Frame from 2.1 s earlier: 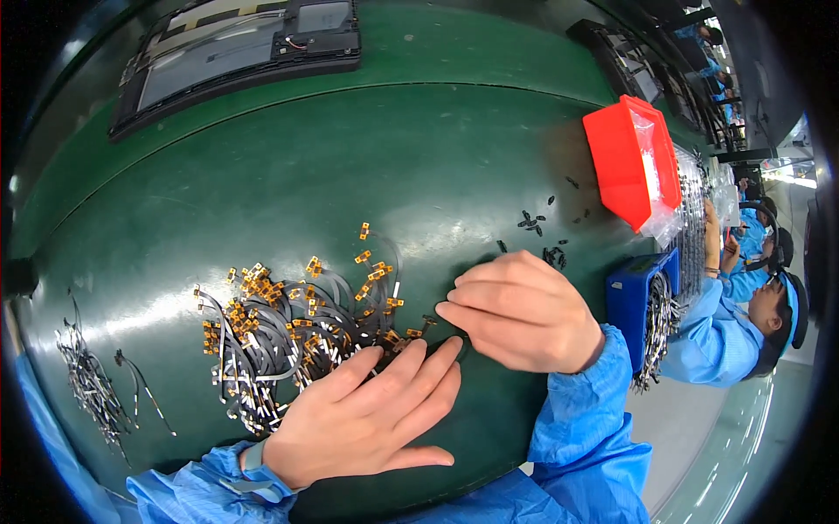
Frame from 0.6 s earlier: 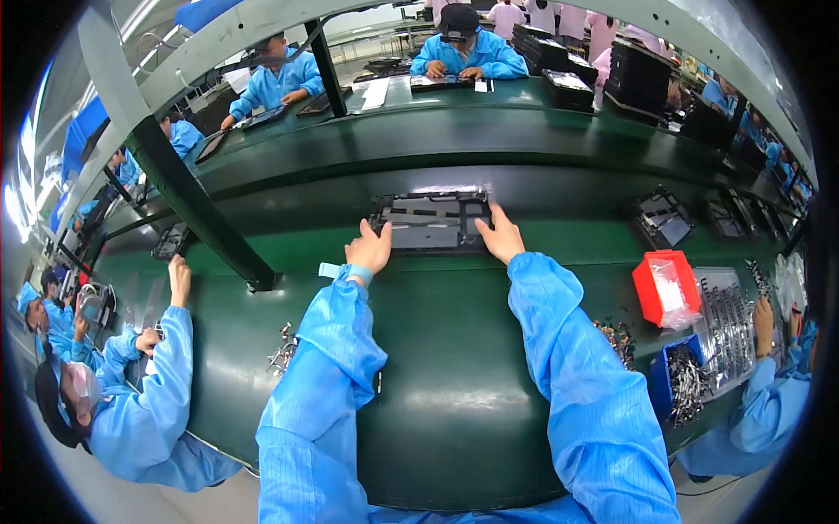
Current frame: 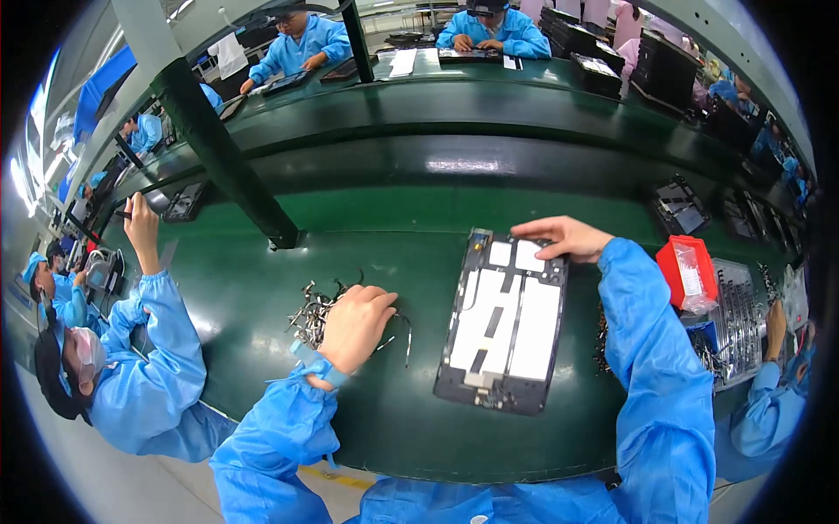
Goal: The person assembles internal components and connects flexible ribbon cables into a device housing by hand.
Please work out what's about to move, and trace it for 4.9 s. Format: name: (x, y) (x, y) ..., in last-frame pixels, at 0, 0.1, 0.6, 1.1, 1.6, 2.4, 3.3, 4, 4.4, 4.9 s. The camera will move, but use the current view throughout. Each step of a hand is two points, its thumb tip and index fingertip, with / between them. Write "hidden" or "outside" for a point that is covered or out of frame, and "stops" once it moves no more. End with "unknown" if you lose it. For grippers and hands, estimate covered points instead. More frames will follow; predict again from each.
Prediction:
thin black ribbon cable: hidden hidden (396, 300) (474, 333) (508, 380) (516, 373) (484, 384) (463, 333) (459, 333) (467, 319)
left hand: (392, 312)/(391, 299) (401, 316)/(400, 302) (388, 299)/(384, 295) (453, 373)/(469, 358) (516, 425)/(521, 406) (498, 409)/(512, 388) (464, 425)/(479, 407) (441, 386)/(446, 358) (433, 370)/(444, 347) (438, 367)/(447, 351)
right hand: (538, 261)/(512, 231) (531, 269)/(505, 240) (453, 312)/(447, 293) (474, 331)/(470, 331) (525, 416)/(524, 393) (672, 274)/(672, 272) (512, 396)/(495, 368) (472, 327)/(462, 318) (469, 340)/(460, 327) (469, 327)/(462, 318)

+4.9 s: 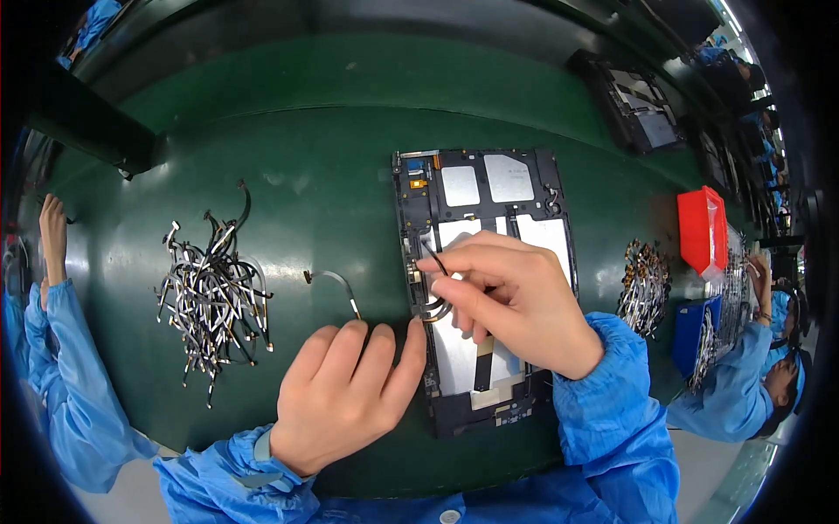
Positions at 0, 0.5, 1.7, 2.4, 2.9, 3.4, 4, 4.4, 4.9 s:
black tablet housing with silver panels: (485, 288) (485, 288) (485, 288) (485, 288) (470, 277) (469, 183) outside stops
thin black ribbon cable: (443, 286) (445, 287) (447, 267) (434, 278) (434, 278) hidden hidden hidden hidden
thin black ribbon cable: (346, 288) (346, 288) (346, 288) (346, 288) (346, 288) (346, 288) (348, 292) (460, 390) (551, 379)
left hand: (391, 359)/(404, 329) (458, 383)/(458, 354) (489, 383)/(446, 325) (447, 416)/(432, 364) (444, 416)/(452, 358) (346, 372)/(340, 365) (319, 275)/(301, 259) (443, 346)/(441, 336) (519, 427)/(527, 404)
right hand: (443, 290)/(427, 269) (455, 276)/(448, 260) (448, 247)/(447, 227) (573, 293)/(557, 243) (562, 311)/(581, 255) (574, 204)/(596, 119) (408, 92)/(372, 47) (490, 389)/(489, 349) (558, 389)/(547, 369)

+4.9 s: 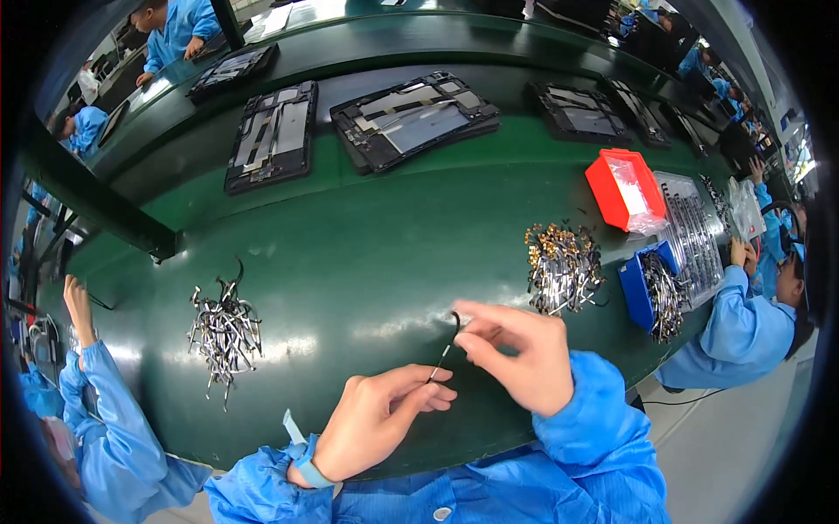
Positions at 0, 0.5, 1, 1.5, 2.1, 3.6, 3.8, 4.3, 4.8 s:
black tablet housing with silver panels: (413, 118) (413, 118) (413, 118) (413, 118) (378, 150) (404, 327) stops
thin black ribbon cable: (448, 343) (477, 371) (509, 344) (343, 154) hidden (378, 329) stops
left hand: (436, 388)/(446, 373) (456, 407)/(468, 377) (461, 391)/(481, 365) (344, 169)/(355, 166) (409, 176)/(429, 188) (350, 411)/(355, 375) (354, 392)/(358, 370) (398, 395)/(395, 389) (416, 402)/(388, 380)
right hand: (457, 350)/(447, 338) (486, 390)/(489, 373) (561, 310)/(564, 304) (621, 147)/(621, 131) (410, 127)/(411, 99) (375, 355)/(369, 315) (381, 356)/(369, 310) (383, 354)/(370, 310) (385, 331)/(382, 322)

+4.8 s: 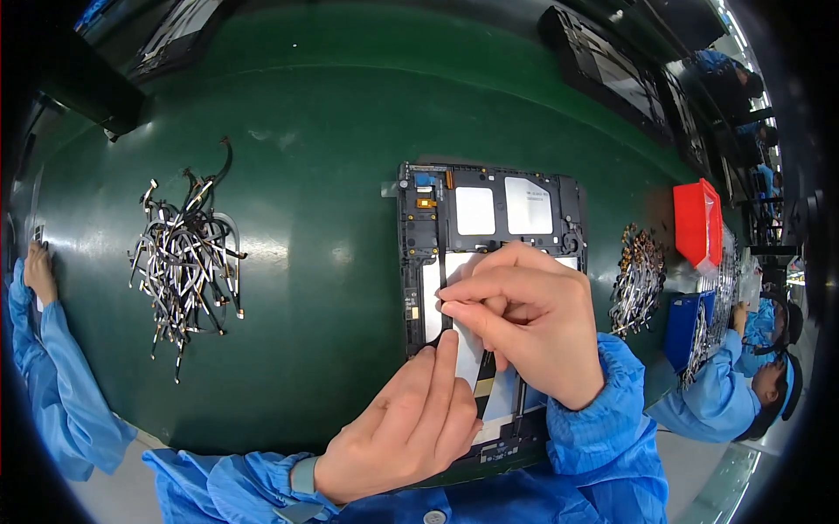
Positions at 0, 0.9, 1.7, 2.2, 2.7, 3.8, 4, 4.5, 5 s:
black tablet housing with silver panels: (492, 312) (492, 312) (492, 312) (491, 194) outside (189, 0) stops
thin black ribbon cable: (444, 304) (442, 297) (428, 301) hidden hidden hidden hidden hidden hidden
thin black ribbon cable: hidden hidden hidden hidden (239, 150) (578, 371) (608, 379) (623, 355) outside
left hand: (467, 410)/(438, 378) (471, 417)/(438, 379) (375, 394)/(386, 362) (250, 195)/(241, 192) (232, 165)/(227, 169) (555, 399)/(563, 377) (568, 416)/(597, 393) (574, 403)/(620, 367) (207, 19)/outside
right hand: (454, 310)/(453, 297) (473, 322)/(453, 296) (578, 341)/(590, 298) (598, 224)/(617, 133) (419, 0)/outside (581, 406)/(610, 378) (597, 414)/(619, 405) (624, 383)/(651, 375) (693, 213)/(696, 221)

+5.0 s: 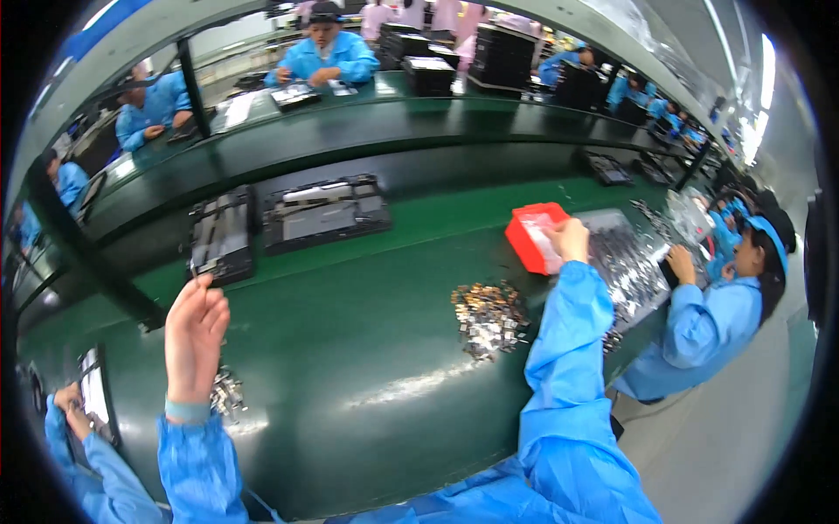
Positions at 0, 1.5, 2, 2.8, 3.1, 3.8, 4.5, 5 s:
thin black ribbon cable: (194, 269) (363, 444) (350, 391) (349, 405) (349, 410) (348, 393) stops
left hand: (194, 291)/(204, 277) (357, 486)/(365, 476) (321, 462)/(314, 448) (323, 443)/(325, 429) (356, 444)/(353, 450) (365, 440)/(349, 430) (369, 441)/(349, 439) (373, 442)/(351, 436)
right hand: (549, 232)/(556, 235) (395, 380)/(364, 371) (346, 405)/(343, 393) (350, 413)/(343, 398) (344, 414)/(339, 399) (342, 382)/(340, 373) (340, 380)/(331, 359) (365, 409)/(341, 389)

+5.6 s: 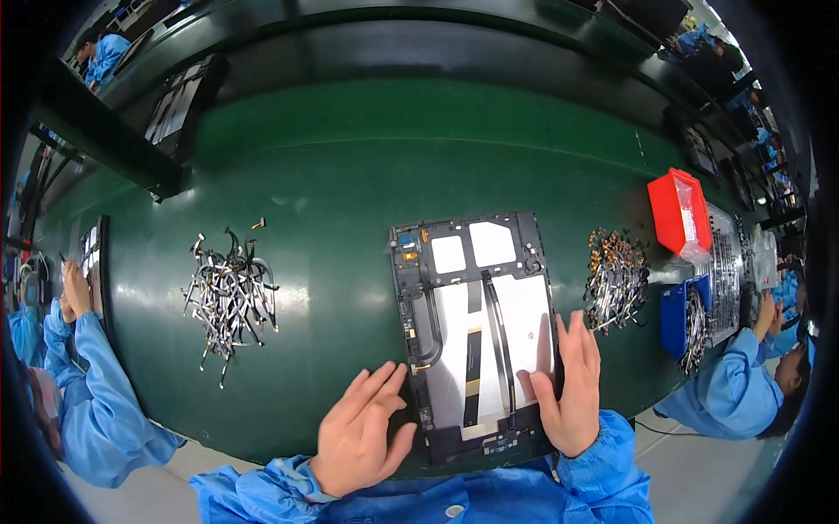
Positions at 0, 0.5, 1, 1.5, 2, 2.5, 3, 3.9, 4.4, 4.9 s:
black tablet housing with silver panels: (477, 338) (469, 173) (411, 72) (387, 53) stops
thin black ribbon cable: hidden hidden hidden hidden (475, 251) (609, 302) (522, 328) (490, 317) (483, 311) (437, 273)
pile of black and silver ribbon cables: (229, 295) (229, 295) (227, 275) (358, 289) (394, 266) (283, 266) (251, 269) stops
left hand: (409, 425)/(400, 404) (279, 245)/(280, 225) (255, 217)/(252, 220) (374, 274)/(389, 258) (424, 321)/(440, 258) (322, 273)/(291, 224) (494, 353)/(511, 338) (478, 351)/(488, 318) (483, 356)/(489, 320) (436, 298)/(443, 264)
right hand: (535, 373)/(569, 322) (546, 176)/(567, 110) (428, 69)/(444, 53) (417, 316)/(403, 256) (497, 225)/(490, 212) (638, 281)/(634, 267) (526, 314)/(520, 294) (511, 330)/(514, 315) (505, 341)/(502, 326) (693, 213)/(689, 213)

